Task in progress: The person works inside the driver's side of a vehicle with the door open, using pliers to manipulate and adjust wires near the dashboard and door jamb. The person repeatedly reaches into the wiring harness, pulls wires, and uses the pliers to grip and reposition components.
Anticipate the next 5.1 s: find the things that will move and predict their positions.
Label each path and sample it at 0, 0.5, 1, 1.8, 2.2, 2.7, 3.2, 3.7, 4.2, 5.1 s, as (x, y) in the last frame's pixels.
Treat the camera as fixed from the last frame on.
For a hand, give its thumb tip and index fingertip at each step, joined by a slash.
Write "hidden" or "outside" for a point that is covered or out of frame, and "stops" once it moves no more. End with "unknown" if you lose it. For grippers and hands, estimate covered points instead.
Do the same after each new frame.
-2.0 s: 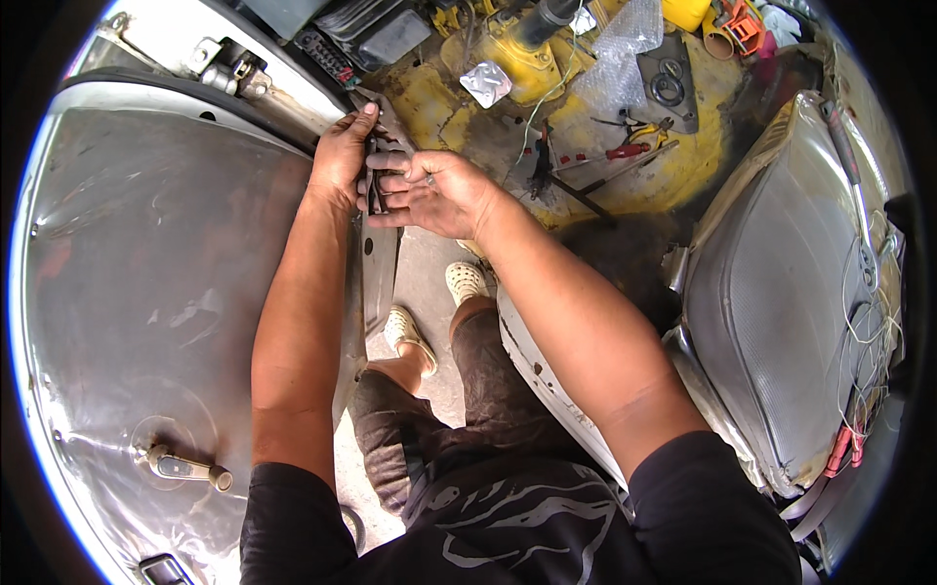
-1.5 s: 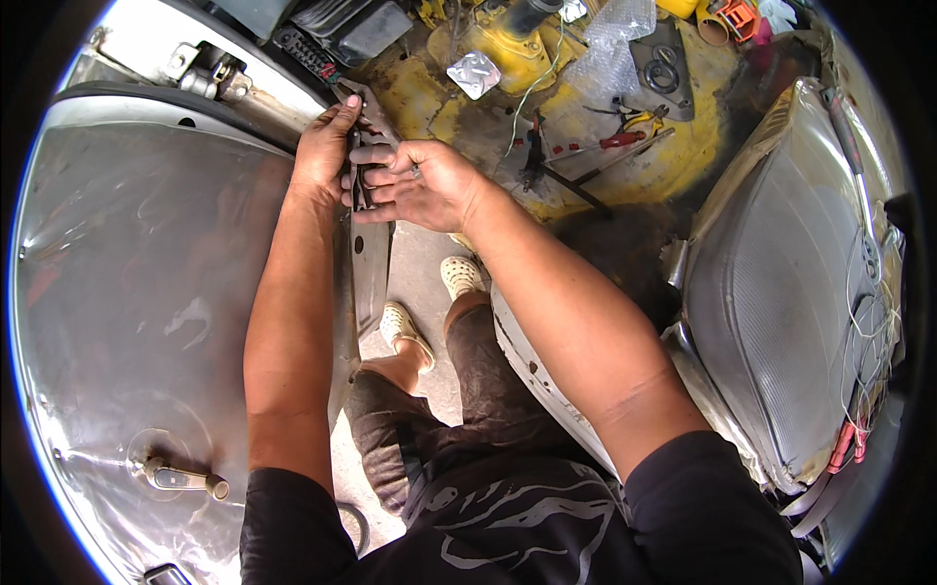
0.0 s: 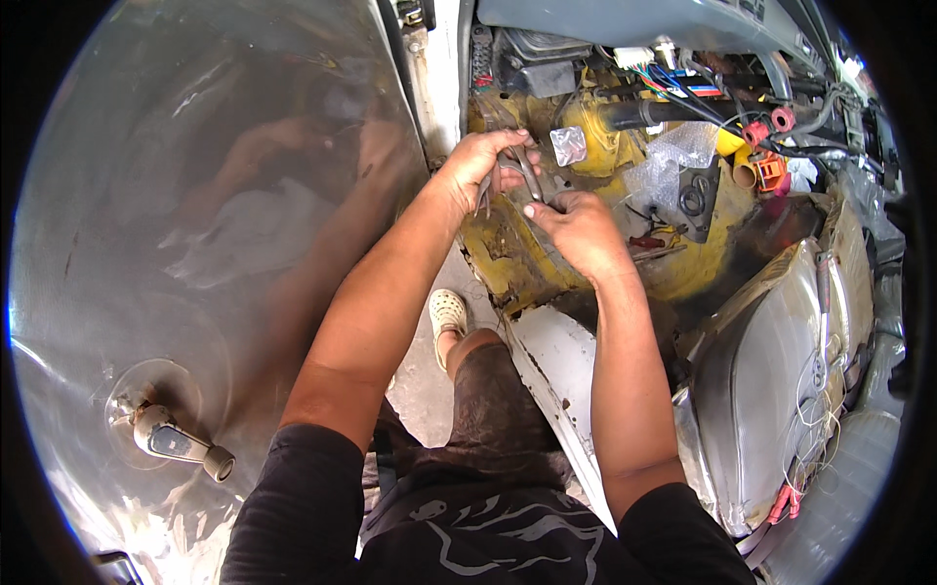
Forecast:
left hand: (526, 134)/(527, 139) (521, 135)/(524, 142) (522, 132)/(522, 139) (515, 132)/(520, 151) (510, 129)/(515, 146) (518, 131)/(513, 153) (415, 396)/(408, 379) (376, 404)/(370, 396) stops
right hand: (535, 205)/(548, 222) (527, 208)/(529, 233) (524, 209)/(537, 225) (529, 157)/(489, 177) (510, 163)/(486, 176) (493, 163)/(496, 185) (496, 159)/(494, 172) (497, 155)/(500, 166) stops

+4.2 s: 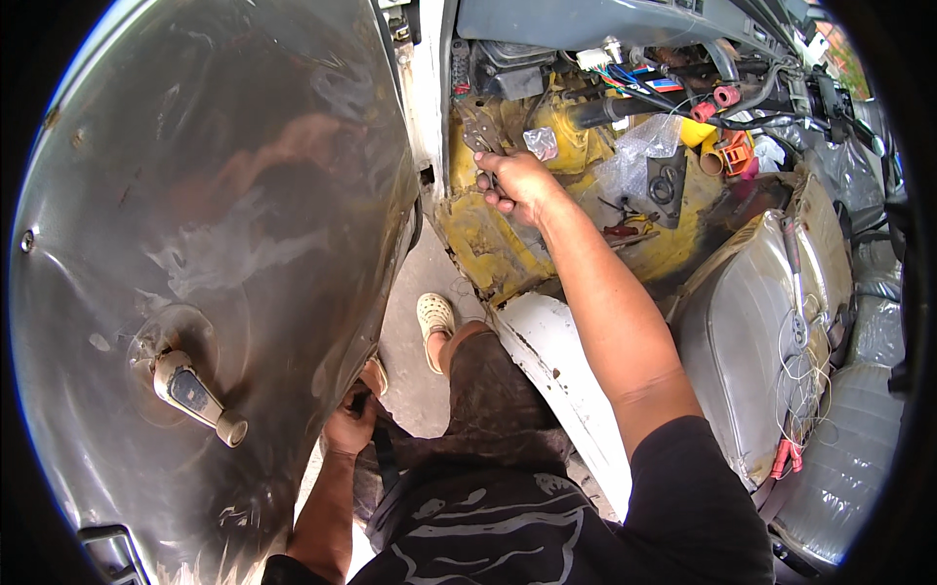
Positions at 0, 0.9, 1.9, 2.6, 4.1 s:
left hand: (373, 398)/(368, 393) (371, 397)/(365, 392) (465, 157)/(493, 167) (461, 132)/(476, 140) (473, 130)/(491, 135)
right hand: (477, 157)/(480, 168) (477, 158)/(481, 168) (491, 172)/(474, 170) (471, 181)/(448, 171) (468, 168)/(444, 170)

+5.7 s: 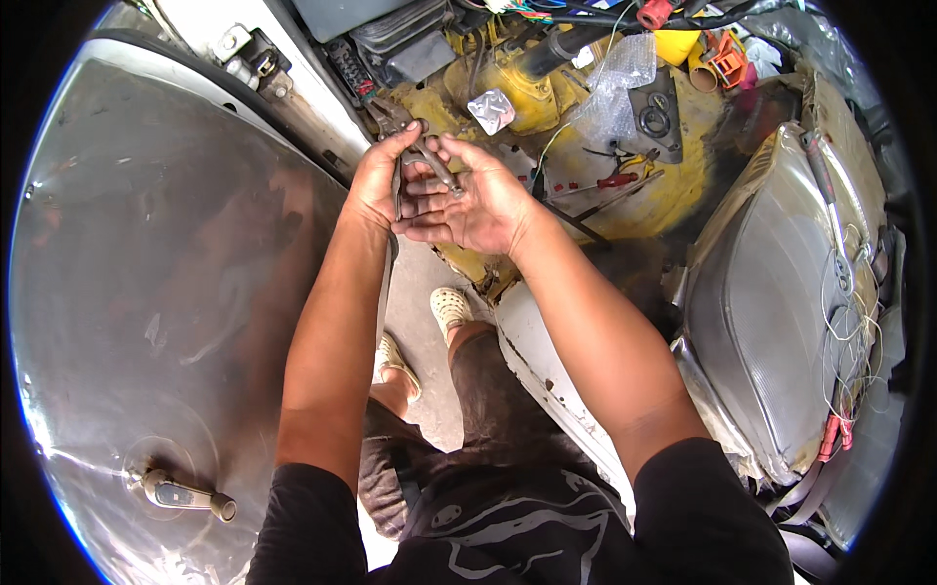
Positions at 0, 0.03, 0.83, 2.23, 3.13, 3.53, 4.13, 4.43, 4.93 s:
metal long-nose locking pliers: (408, 142) (408, 137) (400, 138) (413, 141) (407, 139) (406, 136) (407, 138) (406, 147) (439, 165)
left hand: (415, 121)/(424, 135) (415, 122)/(425, 139) (407, 115)/(420, 127) (387, 402)/(370, 388) (379, 398)/(358, 383) (377, 397)/(357, 380) (377, 396)/(356, 380) (378, 397)/(357, 381) (382, 403)/(369, 393)
right hand: (439, 143)/(415, 187) (436, 135)/(408, 181) (413, 143)/(387, 175) (396, 163)/(407, 173) (397, 156)/(414, 169) (396, 153)/(409, 166) (394, 154)/(403, 170) (404, 169)/(416, 180) (435, 188)/(437, 192)

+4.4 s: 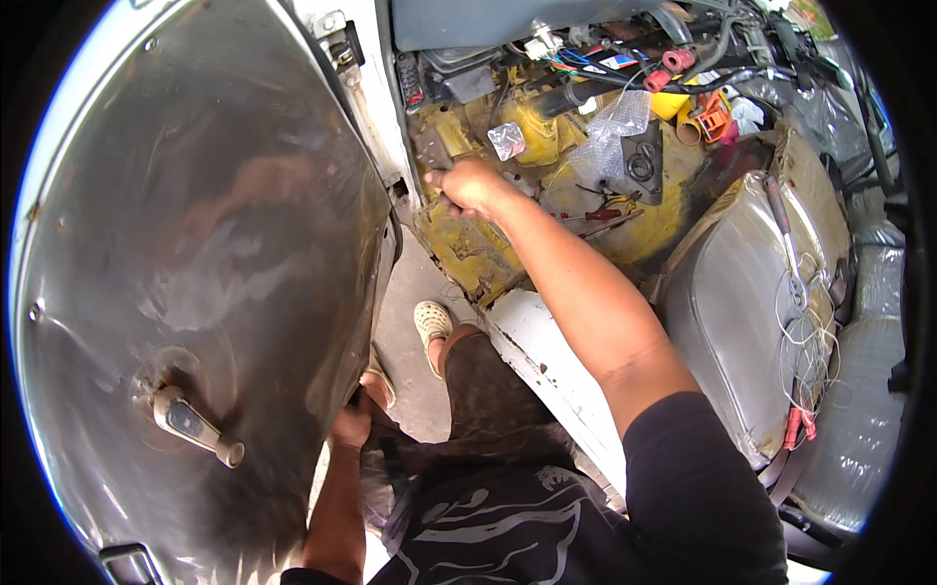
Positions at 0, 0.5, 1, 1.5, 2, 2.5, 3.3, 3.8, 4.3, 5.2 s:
metal long-nose locking pliers: (435, 161) (456, 183) (437, 164) (423, 150) (411, 156) (404, 158) (403, 159) (407, 151) (409, 151) (400, 137)
left hand: (365, 392)/(346, 375) (368, 398)/(356, 388) (447, 167)/(438, 166) (426, 151)/(426, 151) (424, 160)/(415, 167) (415, 170)/(399, 182) (413, 172)/(395, 182) (409, 173)/(389, 179) (411, 170)/(393, 175) (426, 168)/(434, 160)
right hand: (430, 180)/(438, 192) (451, 203)/(450, 207) (437, 195)/(438, 193) (429, 179)/(434, 169) (418, 189)/(429, 178) (418, 172)/(412, 181) (419, 171)/(410, 179) (416, 181)/(421, 163) (423, 186)/(427, 157) (408, 189)/(432, 166)

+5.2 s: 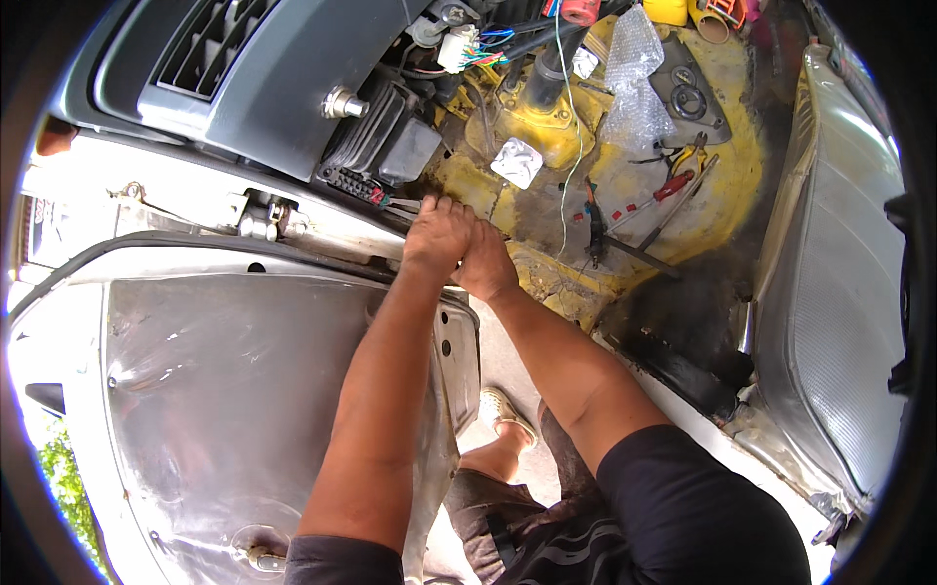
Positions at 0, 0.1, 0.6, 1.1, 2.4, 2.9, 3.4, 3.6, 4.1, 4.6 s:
metal long-nose locking pliers: (414, 214) (410, 214) (426, 219) (427, 217) (427, 216) (437, 224) (438, 219) stops
left hand: (454, 232)/(459, 218) (453, 231)/(457, 222) (466, 243)/(468, 229) (463, 242)/(466, 238) (458, 245)/(456, 240) (519, 407)/(496, 378) (510, 486)/(506, 478) (509, 488)/(504, 477) (477, 226)/(454, 227) (468, 220)/(441, 218)
right hand: (452, 258)/(463, 223) (455, 262)/(474, 222) (453, 253)/(466, 235) (457, 255)/(466, 240) (458, 257)/(470, 241) (461, 254)/(465, 232) (461, 245)/(470, 226) (457, 250)/(463, 232) (454, 250)/(455, 238) (446, 242)/(444, 239)

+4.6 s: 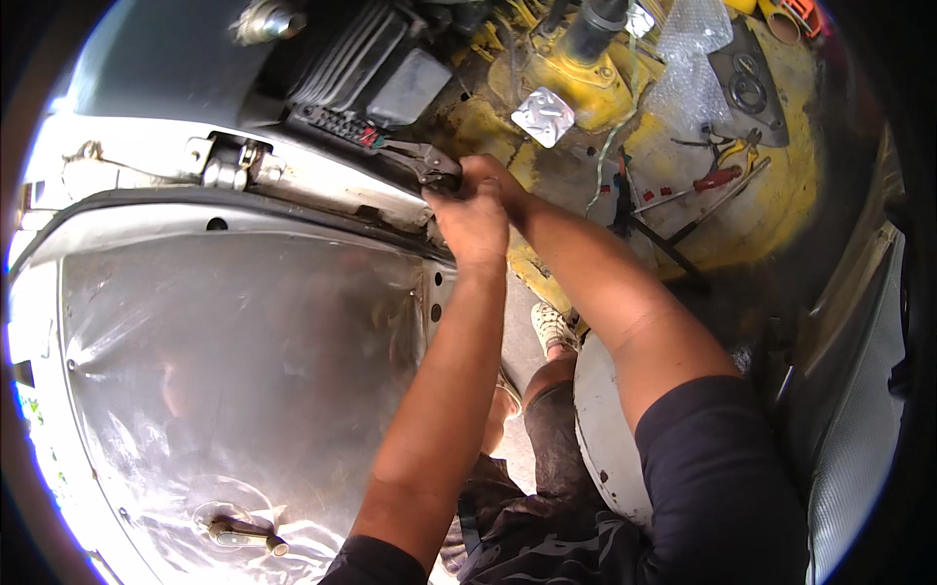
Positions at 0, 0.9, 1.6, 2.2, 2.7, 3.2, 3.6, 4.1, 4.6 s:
metal long-nose locking pliers: (436, 167) (436, 152) (461, 154) (510, 163) (557, 187) stops
left hand: (478, 174)/(448, 167) (451, 133)/(436, 169) (471, 141)/(457, 154) (476, 465)/(460, 443) (464, 457)/(455, 446) (451, 458)/(449, 452) (454, 459)/(451, 451) (483, 449)/(476, 439) (479, 454)/(468, 443)
right hand: (452, 194)/(450, 190) (457, 178)/(457, 170) (486, 174)/(492, 162) (541, 162)/(537, 148) (395, 150)/(398, 130) (385, 156)/(399, 133) (387, 147)/(385, 140) (378, 162)/(375, 151) (375, 144)/(370, 140)

